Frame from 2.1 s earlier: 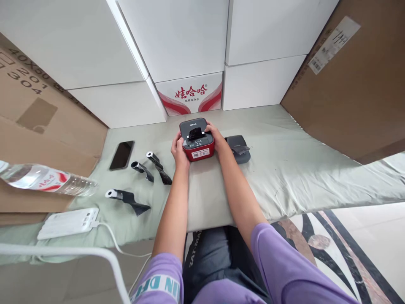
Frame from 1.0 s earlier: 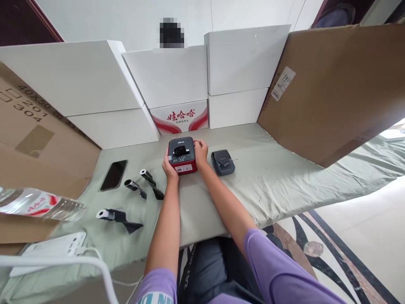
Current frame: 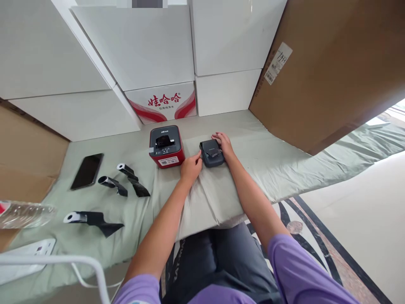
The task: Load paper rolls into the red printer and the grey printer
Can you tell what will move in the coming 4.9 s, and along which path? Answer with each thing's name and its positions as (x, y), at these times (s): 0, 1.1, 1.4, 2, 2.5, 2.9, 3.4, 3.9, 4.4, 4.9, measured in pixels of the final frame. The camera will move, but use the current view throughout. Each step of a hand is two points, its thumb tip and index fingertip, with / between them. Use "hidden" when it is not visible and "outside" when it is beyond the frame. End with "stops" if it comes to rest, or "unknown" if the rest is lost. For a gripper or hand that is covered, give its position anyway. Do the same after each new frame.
thin black paper roll: (107, 182) (107, 182) (107, 182) (107, 182) (107, 182) (107, 182) (107, 182) (107, 182) (107, 182) (141, 165)
white paper roll with dark tail: hidden hidden hidden (211, 146) (210, 146) (211, 145) (205, 133) (103, 167) (97, 209) (101, 204)
right hand: (217, 132)/(216, 133) (218, 142)/(217, 132) (219, 147)/(215, 133) (214, 139)/(211, 138) (214, 148)/(210, 144) (214, 147)/(210, 145) (205, 137)/(207, 133) (99, 178)/(97, 168) (102, 208)/(97, 204) (106, 183)/(100, 184)

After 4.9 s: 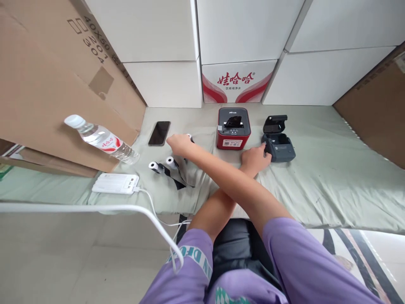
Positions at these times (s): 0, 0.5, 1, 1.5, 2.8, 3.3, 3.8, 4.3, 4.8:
thin black paper roll: (213, 140) (266, 131) (286, 130) (279, 134) (277, 140) (280, 140) hidden hidden hidden
left hand: (267, 153)/(265, 144) (266, 153)/(264, 149) (264, 154)/(264, 145) (264, 154)/(264, 146) (269, 150)/(268, 137) (275, 153)/(278, 146) (271, 152)/(277, 138) (271, 146)/(274, 142) (275, 147)/(274, 144)
right hand: (176, 148)/(170, 147) (266, 135)/(263, 126) (284, 135)/(283, 129) (283, 137)/(279, 130) (278, 138)/(276, 136) (292, 125)/(289, 126) (288, 134)/(286, 127) (289, 139)/(283, 128) (289, 141)/(285, 129)

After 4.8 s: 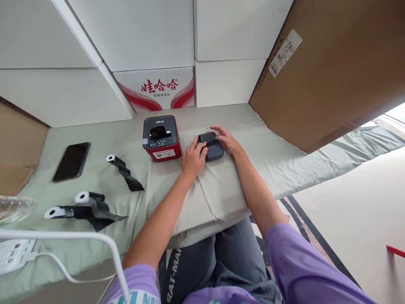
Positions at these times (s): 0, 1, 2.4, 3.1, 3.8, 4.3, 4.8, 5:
slim dark paper roll: hidden hidden hidden (159, 131) (162, 129) (132, 147) (99, 168) (101, 162)
left hand: (206, 148)/(206, 144) (211, 156)/(202, 136) (145, 139)/(139, 135) (156, 129)/(157, 128) (153, 134)/(159, 130) unknown
right hand: (216, 139)/(212, 129) (224, 133)/(222, 134) (223, 133)/(222, 132) (223, 132)/(221, 132) (222, 132)/(220, 132) (222, 130)/(221, 132) stops

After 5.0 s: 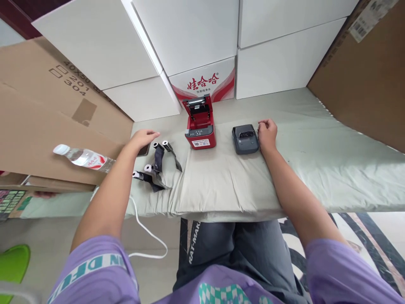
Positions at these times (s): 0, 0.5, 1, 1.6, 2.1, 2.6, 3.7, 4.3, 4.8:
black paper roll with white end: (167, 145) (167, 137) (186, 117) (189, 110) (202, 118) (202, 124) hidden hidden hidden
left hand: (164, 138)/(159, 139) (171, 139)/(168, 137) (183, 118)/(183, 114) (193, 118)/(186, 111) (200, 123)/(200, 120) (199, 125)/(202, 123) (200, 110)/(198, 123) (217, 111)/(201, 125) (214, 116)/(203, 128)

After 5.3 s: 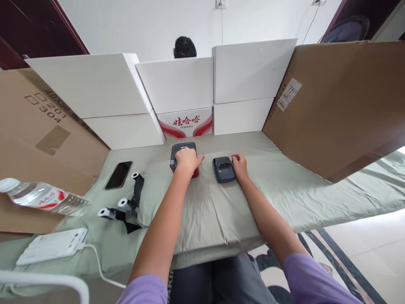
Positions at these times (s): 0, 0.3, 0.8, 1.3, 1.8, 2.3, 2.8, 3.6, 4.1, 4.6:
thin black paper roll: hidden hidden hidden hidden hidden hidden (219, 163) (218, 156) (152, 169) (154, 174)
left hand: (205, 156)/(192, 156) (193, 148)/(185, 151) (175, 160)/(180, 164) (211, 178)/(213, 166) (211, 177)/(213, 168) (208, 174)/(207, 163) (210, 176)/(212, 164) (211, 175)/(212, 163) unknown
right hand: (233, 158)/(232, 157) (233, 158)/(231, 157) (233, 157)/(231, 157) (232, 158)/(231, 158) (233, 157)/(230, 156) (236, 156)/(233, 156) (228, 156)/(224, 150) (223, 158)/(222, 153) (155, 172)/(155, 165) (121, 192)/(120, 186)

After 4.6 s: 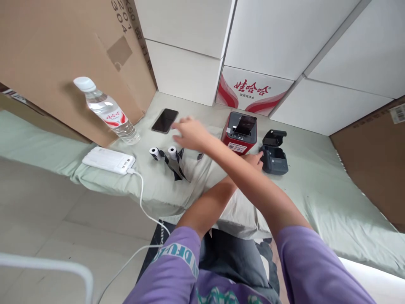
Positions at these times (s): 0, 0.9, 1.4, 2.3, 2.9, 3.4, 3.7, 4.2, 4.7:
black paper roll with white end: (156, 154) (281, 143) (287, 143) (279, 151) (275, 148) (272, 152) (274, 153) (283, 157) (283, 157)
thin black paper roll: (212, 136) (204, 142) stops
right hand: (176, 141)/(174, 134) (275, 147)/(260, 147) (286, 146)/(291, 143) (282, 155)/(282, 149) (279, 152)/(276, 146) (289, 146)/(287, 140) (279, 150)/(282, 141) (289, 144)/(286, 132) (282, 145)/(284, 132)

